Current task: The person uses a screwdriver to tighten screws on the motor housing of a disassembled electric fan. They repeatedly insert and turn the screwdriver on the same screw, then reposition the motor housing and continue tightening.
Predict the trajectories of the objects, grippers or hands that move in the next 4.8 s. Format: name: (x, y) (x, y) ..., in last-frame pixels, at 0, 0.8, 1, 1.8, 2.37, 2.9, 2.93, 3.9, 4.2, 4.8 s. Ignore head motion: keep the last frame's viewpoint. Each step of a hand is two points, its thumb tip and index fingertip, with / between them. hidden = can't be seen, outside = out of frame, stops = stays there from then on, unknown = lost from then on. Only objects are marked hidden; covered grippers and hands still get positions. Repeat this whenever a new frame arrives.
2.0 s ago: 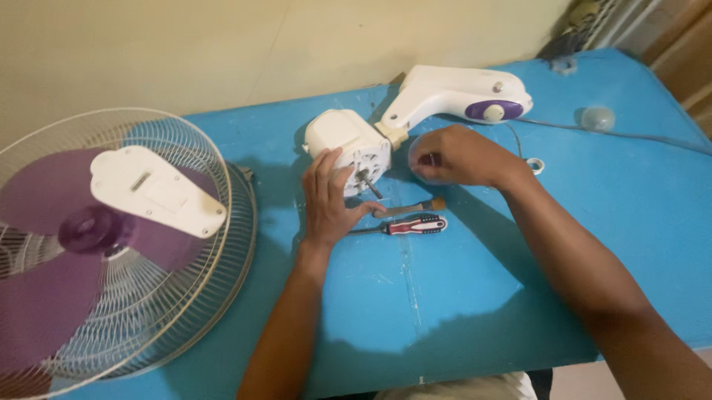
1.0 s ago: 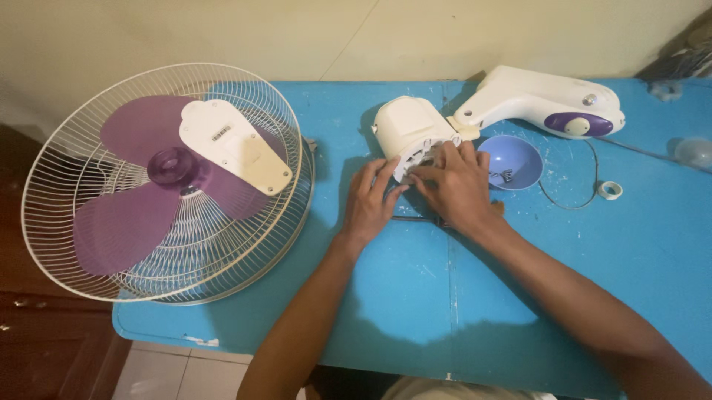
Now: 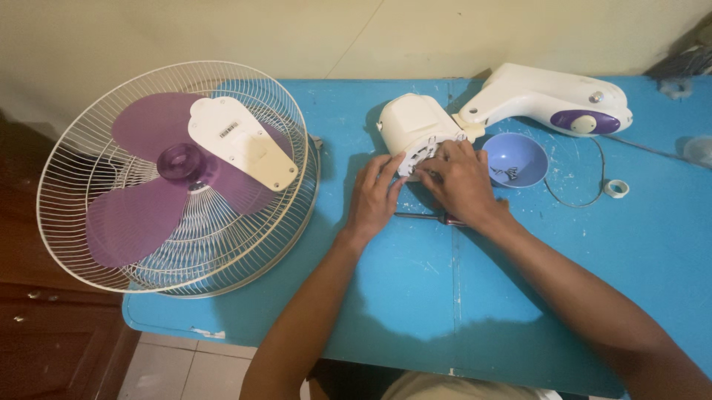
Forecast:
screwdriver with red, white and black handle: (444, 219) (444, 219) (441, 213) (442, 217) (440, 215) (440, 214) (440, 214) (443, 203) stops
left hand: (405, 180)/(403, 152) (409, 179)/(402, 152) (417, 221)/(412, 198) (424, 199)/(421, 175) (423, 199)/(419, 173) (422, 199)/(419, 173) (422, 199)/(419, 172) (445, 254)/(468, 249) (449, 255)/(461, 250) (452, 254)/(466, 248)
right hand: (420, 179)/(421, 171) (436, 166)/(431, 157) (453, 219)/(443, 205) (447, 217)/(430, 214) (446, 214)/(429, 211) (446, 213)/(429, 211) (446, 213)/(429, 211) (446, 207)/(440, 203) (455, 207)/(436, 202) (451, 208)/(443, 197)

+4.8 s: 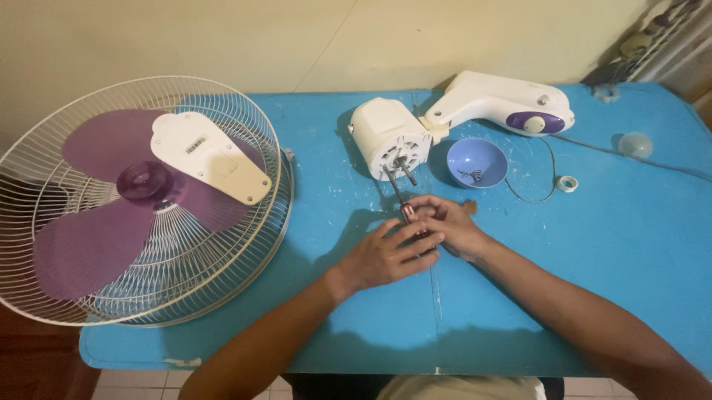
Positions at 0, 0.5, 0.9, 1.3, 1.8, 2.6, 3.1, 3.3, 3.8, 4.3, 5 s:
right hand: (417, 216)/(409, 206) (419, 210)/(406, 207) (419, 217)/(403, 205) (419, 215)/(404, 209) (421, 225)/(404, 205) (418, 223)/(410, 212) (420, 219)/(413, 213) (420, 218)/(412, 212) (421, 222)/(412, 211) (419, 231)/(404, 213) (416, 224)/(406, 207)

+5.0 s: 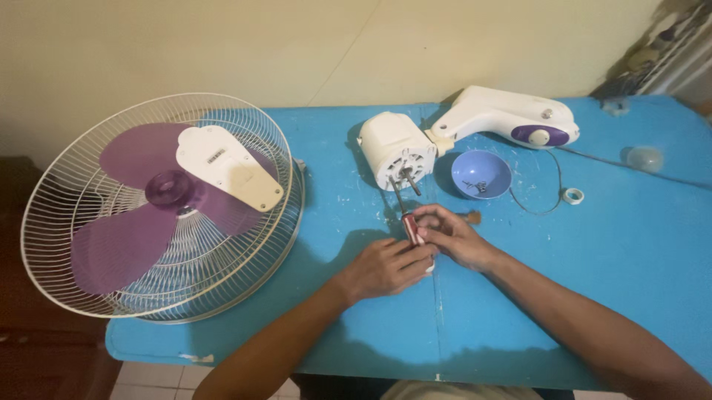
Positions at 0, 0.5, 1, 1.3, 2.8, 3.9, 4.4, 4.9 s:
left hand: (425, 273)/(427, 263) (426, 271)/(428, 267) (420, 271)/(446, 266) (422, 269)/(431, 265) (421, 271)/(436, 261) (424, 263)/(439, 260) (420, 264)/(428, 261) (419, 268)/(429, 259)

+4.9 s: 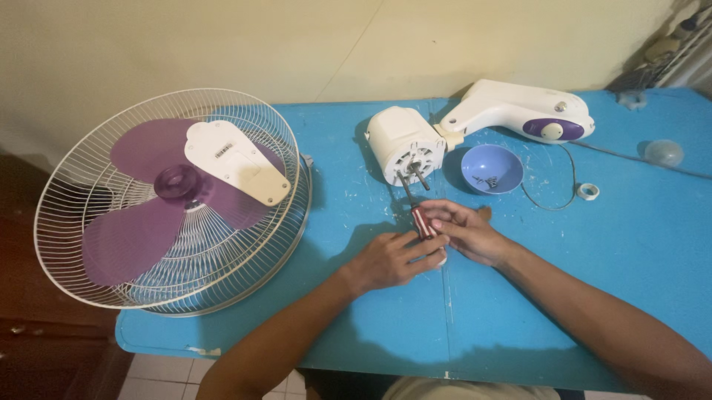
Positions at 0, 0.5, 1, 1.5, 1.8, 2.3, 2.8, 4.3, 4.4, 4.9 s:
left hand: (431, 263)/(441, 254) (427, 254)/(425, 253) (419, 232)/(433, 220) (413, 234)/(438, 219) (415, 235)/(437, 218) (416, 235)/(428, 223) (420, 237)/(438, 220) (419, 235)/(428, 224) (422, 239)/(430, 223) (420, 241)/(427, 224)
right hand: (435, 221)/(421, 206) (434, 268)/(438, 231) (434, 270)/(433, 243) (433, 268)/(431, 255) (444, 266)/(430, 254) (434, 268)/(426, 254) (446, 270)/(425, 257) (436, 270)/(438, 247) (438, 266)/(437, 248) (435, 273)/(431, 256)

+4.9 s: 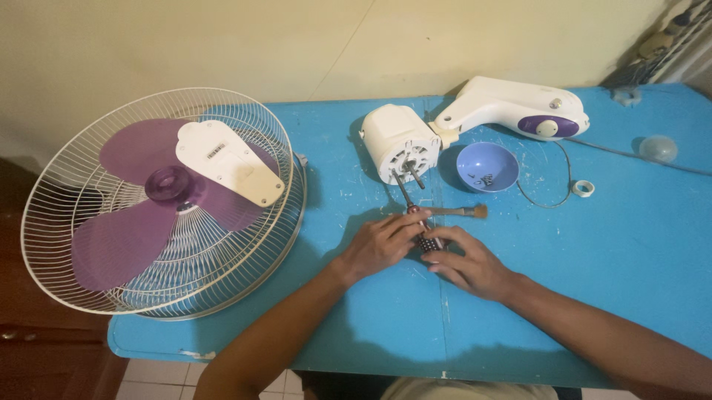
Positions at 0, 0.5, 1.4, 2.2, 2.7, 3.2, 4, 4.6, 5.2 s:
left hand: (416, 243)/(422, 225) (426, 261)/(434, 223) (423, 251)/(431, 220) (416, 242)/(427, 221) (413, 244)/(419, 225) (419, 246)/(432, 223) (417, 237)/(424, 222) (420, 245)/(421, 227) (416, 241)/(427, 220)
right hand: (431, 275)/(427, 258) (438, 265)/(424, 250) (431, 272)/(431, 249) (431, 273)/(425, 260) (441, 268)/(422, 257) (431, 273)/(425, 257) (437, 268)/(431, 257) (442, 265)/(423, 257) (431, 271)/(431, 246)

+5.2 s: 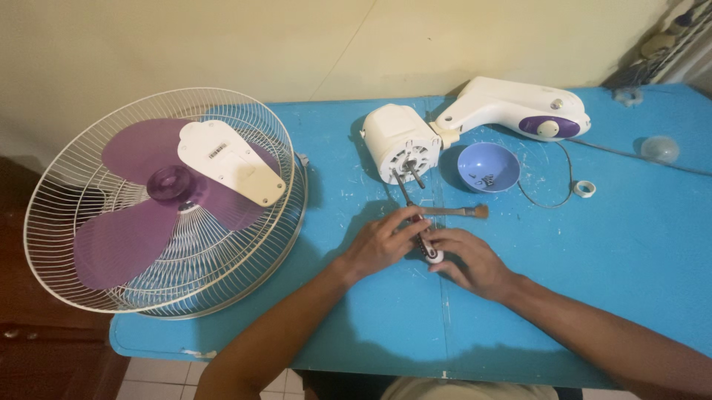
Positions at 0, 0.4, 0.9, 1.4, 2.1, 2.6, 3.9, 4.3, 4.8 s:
left hand: (416, 241)/(426, 220) (419, 248)/(422, 226) (421, 246)/(430, 227) (424, 264)/(425, 228) (424, 254)/(429, 224) (421, 249)/(427, 225) stops
right hand: (431, 271)/(431, 246) (445, 264)/(428, 255) (435, 265)/(427, 252) (432, 273)/(431, 251) (434, 267)/(430, 250) (434, 268)/(430, 254) (454, 256)/(432, 246) (438, 264)/(439, 244) (440, 260)/(436, 245)

